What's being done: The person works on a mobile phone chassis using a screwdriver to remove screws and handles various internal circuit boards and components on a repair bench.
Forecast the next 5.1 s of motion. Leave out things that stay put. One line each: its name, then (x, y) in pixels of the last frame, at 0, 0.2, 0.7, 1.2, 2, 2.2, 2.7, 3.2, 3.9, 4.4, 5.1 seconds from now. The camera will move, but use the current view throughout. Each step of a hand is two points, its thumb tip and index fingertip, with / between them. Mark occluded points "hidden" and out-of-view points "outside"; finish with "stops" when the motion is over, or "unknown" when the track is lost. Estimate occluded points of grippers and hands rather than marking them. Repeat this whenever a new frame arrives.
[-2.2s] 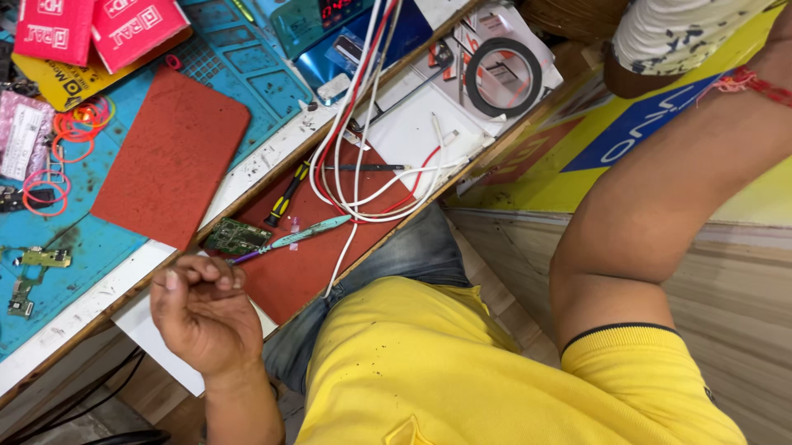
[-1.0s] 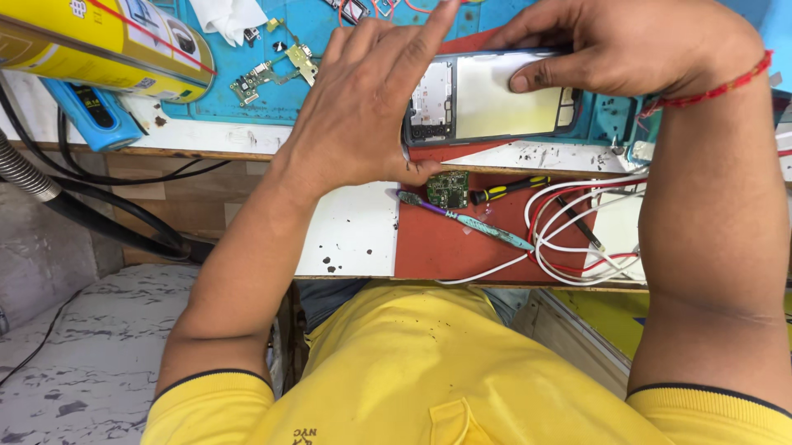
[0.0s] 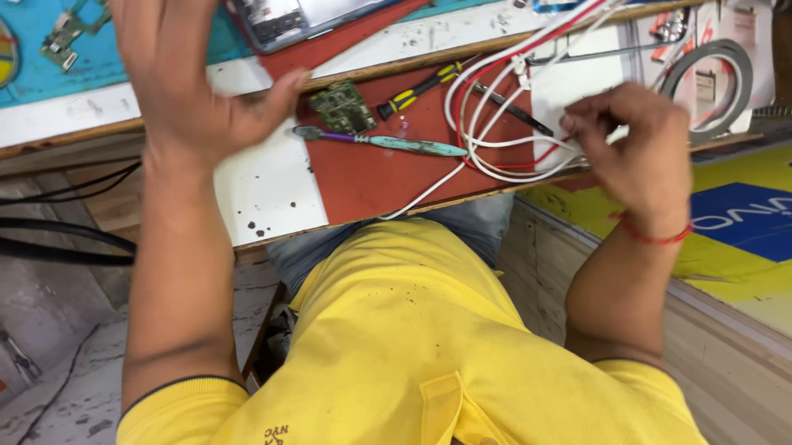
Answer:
black and yellow screwdriver: (421, 89) (421, 89) (451, 124) outside outside outside outside outside (315, 40) outside outside
small green circuit board: (343, 108) (343, 108) (359, 99) (405, 112) (390, 115) stops
purple and teal toothbrush: (381, 142) (381, 142) (399, 149) (406, 160) (386, 165) (384, 162) (352, 146) stops
right hand: (569, 114)/(574, 108) (526, 128)/(526, 116) (462, 122)/(458, 110) outside outside outside outside (342, 12)/(331, 1) (316, 24)/(308, 29) outside outside

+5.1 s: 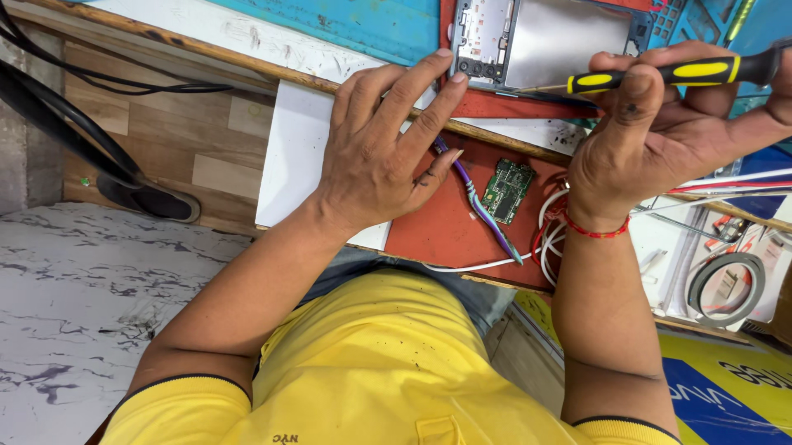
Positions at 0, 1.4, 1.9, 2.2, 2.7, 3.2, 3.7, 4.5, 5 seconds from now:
black and yellow screwdriver: (662, 77) (649, 71) (606, 85) (591, 65) (561, 78) (572, 63) (557, 66) hidden hidden
right hand: (639, 65)/(763, 63) (626, 61)/(745, 71) (563, 70)/(692, 71) (540, 74)/(656, 36) (532, 77)/(556, 49) (558, 69)/(598, 29) (550, 75)/(570, 51) (705, 145)/(708, 134) (676, 133)/(674, 119)

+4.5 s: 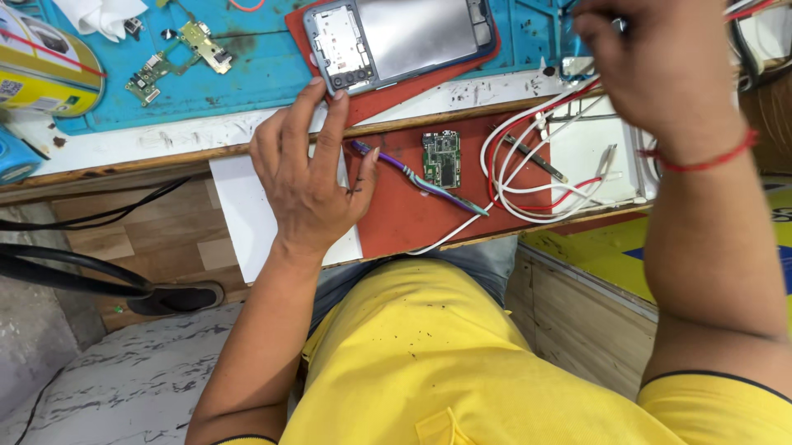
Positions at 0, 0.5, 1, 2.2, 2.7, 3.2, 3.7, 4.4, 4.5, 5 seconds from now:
left hand: (373, 148)/(345, 93) (375, 150)/(346, 94) (371, 154)/(341, 98) (363, 153)/(331, 101) (360, 154)/(326, 96) (362, 154)/(331, 98) stops
right hand: (586, 39)/(584, 29) (558, 41)/(548, 30) (538, 47)/(540, 45) (430, 27)/(425, 21) (357, 8)/(349, 7) (354, 9)/(333, 12) (378, 16)/(338, 8) outside outside outside

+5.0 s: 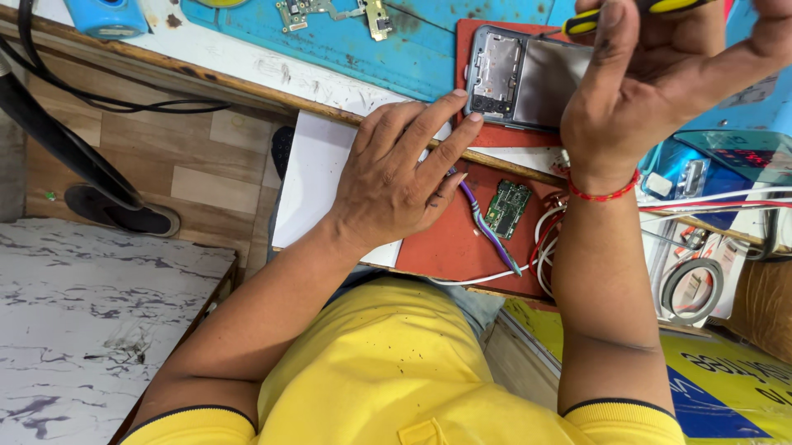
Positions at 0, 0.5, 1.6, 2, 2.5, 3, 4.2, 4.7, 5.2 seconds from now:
black and yellow screwdriver: (637, 10) (640, 11) (583, 12) (569, 14) (585, 8) (583, 14) hidden hidden hidden
right hand: (636, 6)/outside (620, 5)/outside (614, 26)/outside (620, 17)/outside (610, 19)/(632, 1) (601, 7)/outside unknown

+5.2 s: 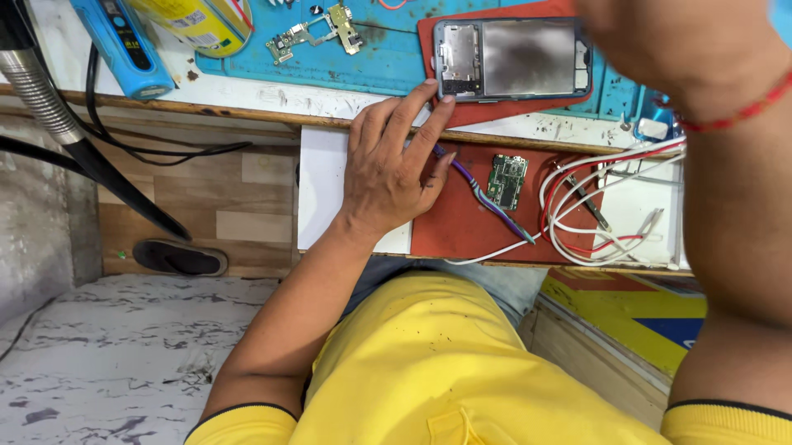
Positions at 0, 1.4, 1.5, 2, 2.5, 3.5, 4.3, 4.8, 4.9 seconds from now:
black and yellow screwdriver: hidden hidden hidden hidden hidden (591, 134) (580, 49) outside outside
left hand: (446, 150)/(449, 94) (448, 174)/(448, 123) (451, 171)/(449, 117) (455, 174)/(461, 113) (455, 167)/(460, 113) (487, 208)/(478, 150) (475, 113)/(461, 88) (466, 82)/(458, 43) (466, 82)/(457, 44)

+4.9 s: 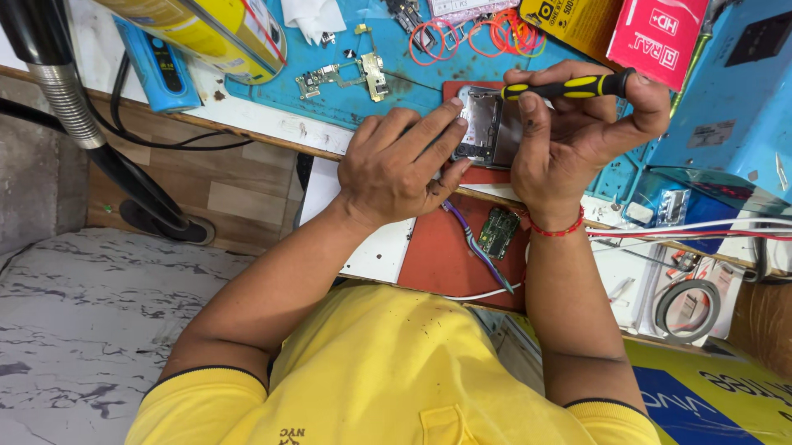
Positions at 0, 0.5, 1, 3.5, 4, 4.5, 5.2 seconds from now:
phone chassis: (502, 129) (501, 128) (499, 129) (519, 138) (518, 136) (519, 134) (495, 130)
black and yellow screwdriver: (564, 88) (562, 86) (559, 85) hidden hidden hidden (655, 249)
left hand: (463, 155)/(460, 121) (460, 156)/(456, 122) (459, 158)/(455, 123) (456, 168)/(454, 134) (457, 169)/(456, 135) (462, 175)/(456, 127) (471, 186)/(454, 124)

